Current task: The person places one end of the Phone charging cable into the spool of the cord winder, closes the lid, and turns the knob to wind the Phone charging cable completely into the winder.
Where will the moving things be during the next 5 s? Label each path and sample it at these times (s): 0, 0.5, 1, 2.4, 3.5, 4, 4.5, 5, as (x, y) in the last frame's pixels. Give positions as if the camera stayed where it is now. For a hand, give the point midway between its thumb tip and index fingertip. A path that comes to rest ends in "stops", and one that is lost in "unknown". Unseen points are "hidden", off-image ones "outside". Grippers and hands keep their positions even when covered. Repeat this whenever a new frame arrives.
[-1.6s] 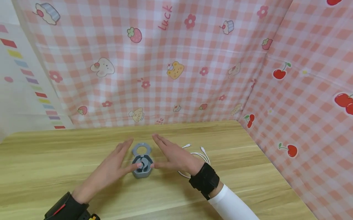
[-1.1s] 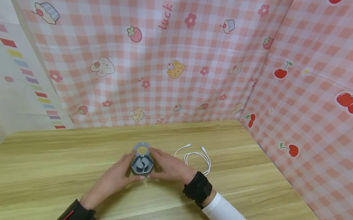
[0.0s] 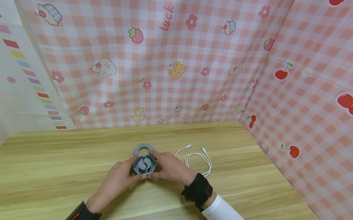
gray hexagonal cord winder with hinged lid: (145, 164) (151, 163) (155, 169) (159, 198) (150, 174) (151, 177) (151, 175) (147, 169)
left hand: (144, 164) (151, 161) (145, 161) (156, 181) (142, 163) (145, 167) (144, 165) (139, 160)
right hand: (149, 161) (155, 161) (160, 165) (161, 190) (152, 169) (155, 170) (153, 170) (151, 166)

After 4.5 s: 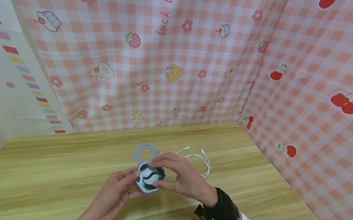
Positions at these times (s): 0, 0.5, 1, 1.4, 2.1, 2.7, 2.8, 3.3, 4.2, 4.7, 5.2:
gray hexagonal cord winder with hinged lid: (150, 177) (145, 171) (143, 169) (137, 166) (134, 173) (134, 175) (134, 176) (138, 177) stops
left hand: (143, 167) (138, 163) (136, 159) (137, 166) (135, 176) (133, 180) (132, 179) (155, 157) (180, 154) (181, 153) (178, 153)
right hand: (152, 171) (150, 168) (146, 165) (140, 164) (138, 175) (137, 178) (137, 177) (161, 156) (206, 157) (205, 160) (203, 162)

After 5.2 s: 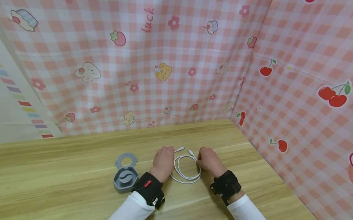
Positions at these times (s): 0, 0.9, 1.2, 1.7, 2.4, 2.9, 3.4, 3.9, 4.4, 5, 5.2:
white phone charging cable: (187, 168) (188, 168) (188, 168) (181, 171) (176, 168) (163, 157) (168, 157) (164, 162) (166, 191) (167, 191) (170, 193)
left hand: (170, 153) (172, 156) (172, 151) (155, 140) (107, 133) (56, 121) (78, 131) (122, 149) (145, 152) (144, 155) (146, 156)
right hand: (197, 160) (199, 152) (200, 149) (208, 139) (231, 142) (244, 149) (234, 160) (193, 146) (145, 162) stops

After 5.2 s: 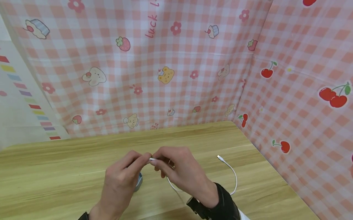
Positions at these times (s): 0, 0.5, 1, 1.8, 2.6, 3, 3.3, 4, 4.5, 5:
white phone charging cable: (173, 188) (174, 178) (158, 160) (152, 170) (154, 161) (232, 174) (149, 175) (148, 160) (221, 173) (146, 175)
left hand: (150, 156) (144, 161) (128, 162) (145, 173) (123, 163) (146, 175) (140, 176) (115, 163) (145, 180) (127, 173)
right hand: (151, 162) (159, 162) (166, 161) (155, 170) (166, 163) (154, 174) (154, 175) (168, 163) (150, 181) (159, 176)

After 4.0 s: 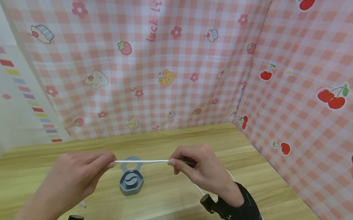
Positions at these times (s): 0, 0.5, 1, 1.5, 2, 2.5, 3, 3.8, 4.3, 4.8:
white phone charging cable: (149, 161) (221, 174) (147, 176) (143, 163) (152, 175) (148, 177) (141, 164) (146, 202) (142, 165) (144, 168)
left hand: (117, 165) (146, 181) (129, 174) (105, 165) (140, 175) (131, 175) (105, 166) (149, 185) (114, 169) (121, 169)
right hand: (169, 165) (151, 182) (160, 177) (173, 165) (163, 176) (161, 178) (173, 166) (154, 183) (172, 166) (174, 165)

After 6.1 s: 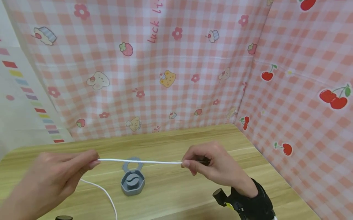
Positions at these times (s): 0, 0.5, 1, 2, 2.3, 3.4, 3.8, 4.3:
white phone charging cable: (138, 161) (156, 178) (160, 179) (181, 212) (164, 182) (163, 201) (164, 175) (161, 200)
left hand: (99, 162) (144, 182) (142, 183) (156, 190) (151, 185) (158, 181) (137, 181) (150, 181)
right hand: (183, 164) (162, 180) (178, 176) (166, 188) (174, 181) (167, 182) (190, 173) (163, 183)

